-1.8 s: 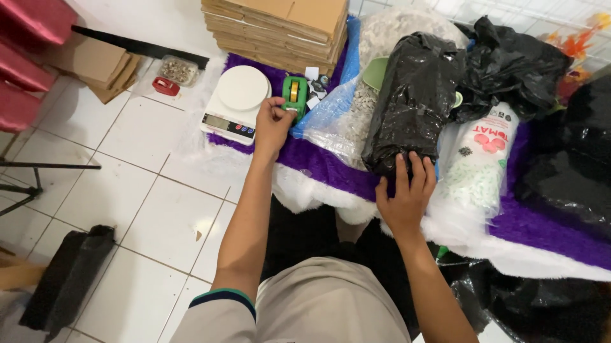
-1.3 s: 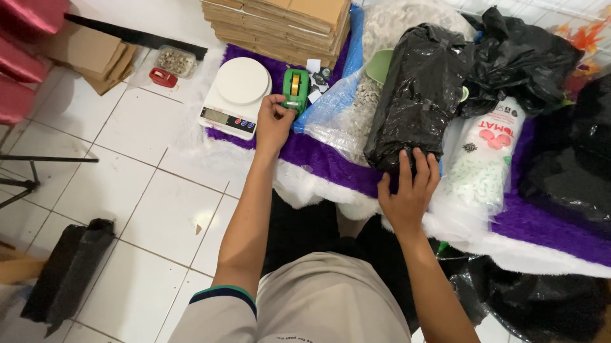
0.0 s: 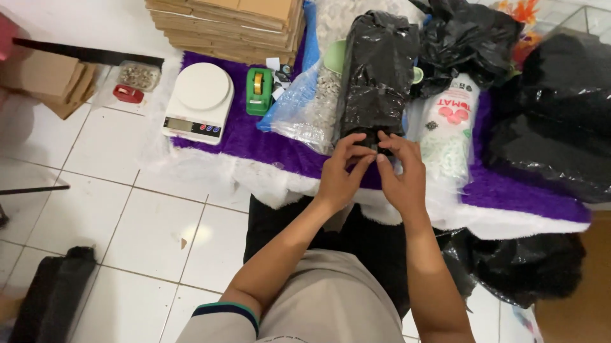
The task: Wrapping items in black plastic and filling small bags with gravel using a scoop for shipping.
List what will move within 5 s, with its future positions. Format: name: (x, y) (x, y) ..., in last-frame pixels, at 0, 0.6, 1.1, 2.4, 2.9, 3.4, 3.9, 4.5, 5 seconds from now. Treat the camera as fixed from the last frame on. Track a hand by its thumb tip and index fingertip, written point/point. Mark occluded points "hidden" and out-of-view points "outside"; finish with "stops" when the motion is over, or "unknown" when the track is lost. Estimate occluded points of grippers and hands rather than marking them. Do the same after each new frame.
left hand: (371, 158)/(364, 136) (372, 162)/(354, 137) (365, 145)/(364, 143) (376, 152)/(377, 142) (373, 154)/(376, 144) (365, 145)/(364, 145) (364, 134)/(365, 135) (364, 131)/(364, 131) (371, 133)/(365, 128)
right hand: (381, 153)/(378, 145) (381, 150)/(378, 152) (395, 146)/(392, 145) (387, 147)/(384, 147) (387, 144)/(382, 145) (398, 143)/(391, 145) (384, 136)/(381, 137) (378, 133)/(377, 132) (376, 125)/(405, 115)

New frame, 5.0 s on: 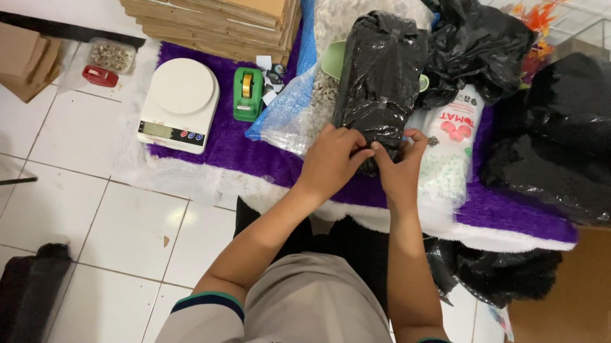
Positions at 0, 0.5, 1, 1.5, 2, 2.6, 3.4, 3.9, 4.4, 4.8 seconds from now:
black plastic-wrapped package: (381, 88) (379, 95) (381, 94) (413, 98) (449, 121) (466, 146) outside outside outside outside
left hand: (366, 152)/(360, 145) (364, 158)/(359, 134) (352, 131)/(341, 107) (373, 182)/(376, 140) (350, 220)/(384, 167) (382, 186)/(399, 191) (545, 180)/(516, 127) (608, 172)/(587, 117) (565, 192)/(564, 123) (567, 197)/(575, 128)
right hand: (371, 140)/(402, 131) (368, 146)/(393, 130) (413, 134)/(418, 117) (390, 151)/(441, 118) (446, 157)/(476, 131) (460, 194)/(472, 153) outside outside outside outside

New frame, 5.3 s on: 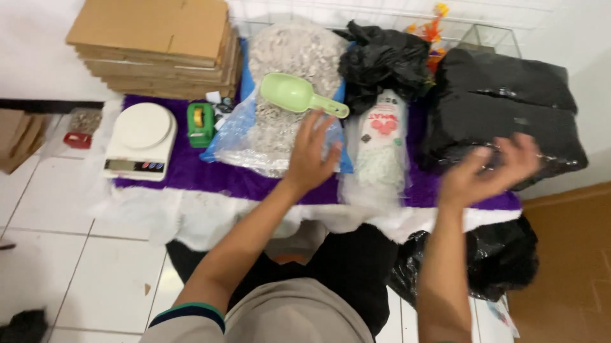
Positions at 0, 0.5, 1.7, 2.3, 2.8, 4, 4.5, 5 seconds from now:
left hand: (339, 144)/(334, 117) (285, 140)/(280, 122) (306, 154)/(305, 146) (366, 173)/(364, 172) (370, 168)/(361, 181) (350, 183)/(351, 178) (357, 210)/(356, 188) (358, 190)/(358, 192)
right hand: (487, 147)/(498, 137) (288, 142)/(285, 127) (322, 147)/(324, 124) (362, 144)/(360, 136) (360, 135)/(358, 133) stops

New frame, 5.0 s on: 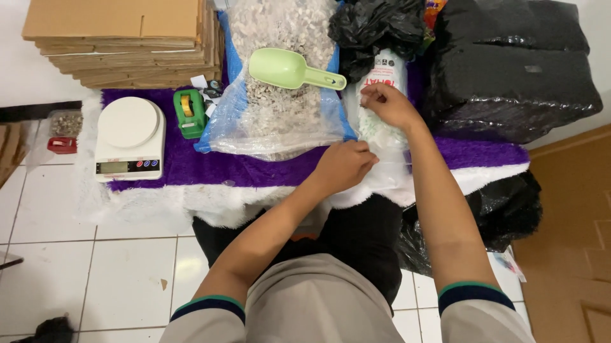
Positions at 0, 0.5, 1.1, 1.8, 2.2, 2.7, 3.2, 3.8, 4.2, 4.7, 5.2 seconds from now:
small clear plastic bag: (384, 164) (391, 162) (251, 22) (292, 63) (286, 62) (267, 77) (292, 110) (288, 124) (290, 128) (291, 133) (285, 132)
left hand: (372, 161)/(371, 162) (395, 141)/(391, 146) (221, 19)/(214, 40) (295, 101)/(284, 113) (293, 109)/(291, 123) (283, 113)/(268, 96) (274, 128)/(278, 123) (290, 145)/(292, 131) (291, 141)/(291, 147) stops
right hand: (362, 103)/(362, 95) (364, 119)/(363, 93) (347, 101)/(358, 86) (294, 113)/(291, 99) (291, 121)/(295, 114) (307, 109)/(304, 103) (299, 132)/(303, 114) (306, 128)/(305, 139) (304, 139)/(309, 150) (305, 140)/(309, 153) (304, 141)/(307, 157)

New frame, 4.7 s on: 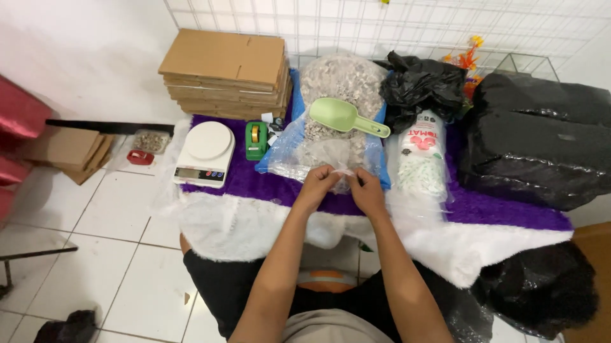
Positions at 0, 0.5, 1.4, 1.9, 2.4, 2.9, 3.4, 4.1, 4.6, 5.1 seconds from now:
small clear plastic bag: (339, 167) (335, 164) (338, 175) (355, 163) (345, 172) (351, 171) (356, 173) (347, 156) (341, 137) (338, 132)
left hand: (339, 175)/(336, 181) (341, 174)/(339, 179) (337, 156)/(338, 157) (345, 162)/(345, 143) (341, 167)/(344, 160) (348, 169)/(352, 160) (357, 169)/(357, 170) (339, 154)/(342, 140) (334, 133)/(331, 130) (335, 135)/(330, 129)
right hand: (350, 175)/(352, 186) (350, 174)/(350, 189) (353, 175)/(354, 173) (367, 167)/(368, 159) (355, 172)/(352, 170) (360, 171)/(359, 175) (361, 174)/(362, 181) (357, 152)/(359, 158) (353, 140)/(352, 135) (340, 142)/(350, 136)

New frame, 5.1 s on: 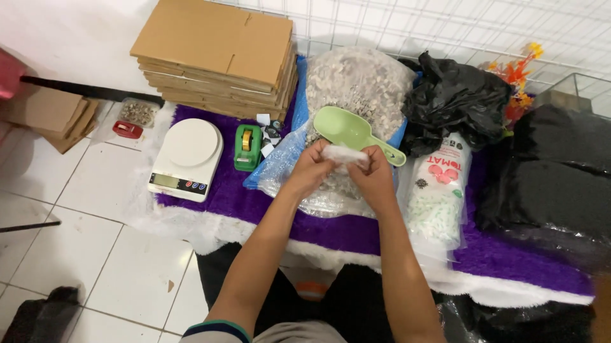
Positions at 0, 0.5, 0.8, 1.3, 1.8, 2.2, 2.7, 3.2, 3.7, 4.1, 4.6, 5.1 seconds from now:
small clear plastic bag: (344, 157) (343, 162) (344, 164) (343, 156) (329, 174) (290, 149) (294, 149) (304, 152) (307, 152) (305, 151) (304, 150) (315, 140)
left hand: (340, 164)/(333, 156) (325, 168)/(326, 152) (343, 170)/(336, 158) (336, 170)/(331, 144) (321, 148)/(334, 157) (273, 136)/(293, 137) (273, 133)/(292, 132) (282, 139)/(301, 133) (285, 141)/(304, 137) (283, 136)/(303, 132) (284, 136)/(301, 132) (299, 123)/(309, 123)
right hand: (346, 166)/(360, 159) (366, 160)/(362, 151) (352, 162)/(361, 139) (367, 157)/(364, 139) (341, 169)/(334, 135) (375, 156)/(379, 129) (352, 152)/(360, 154) (353, 146)/(364, 160) (341, 146)/(348, 142) (347, 161)/(353, 138) (374, 132)/(381, 129) (363, 130)/(370, 123)

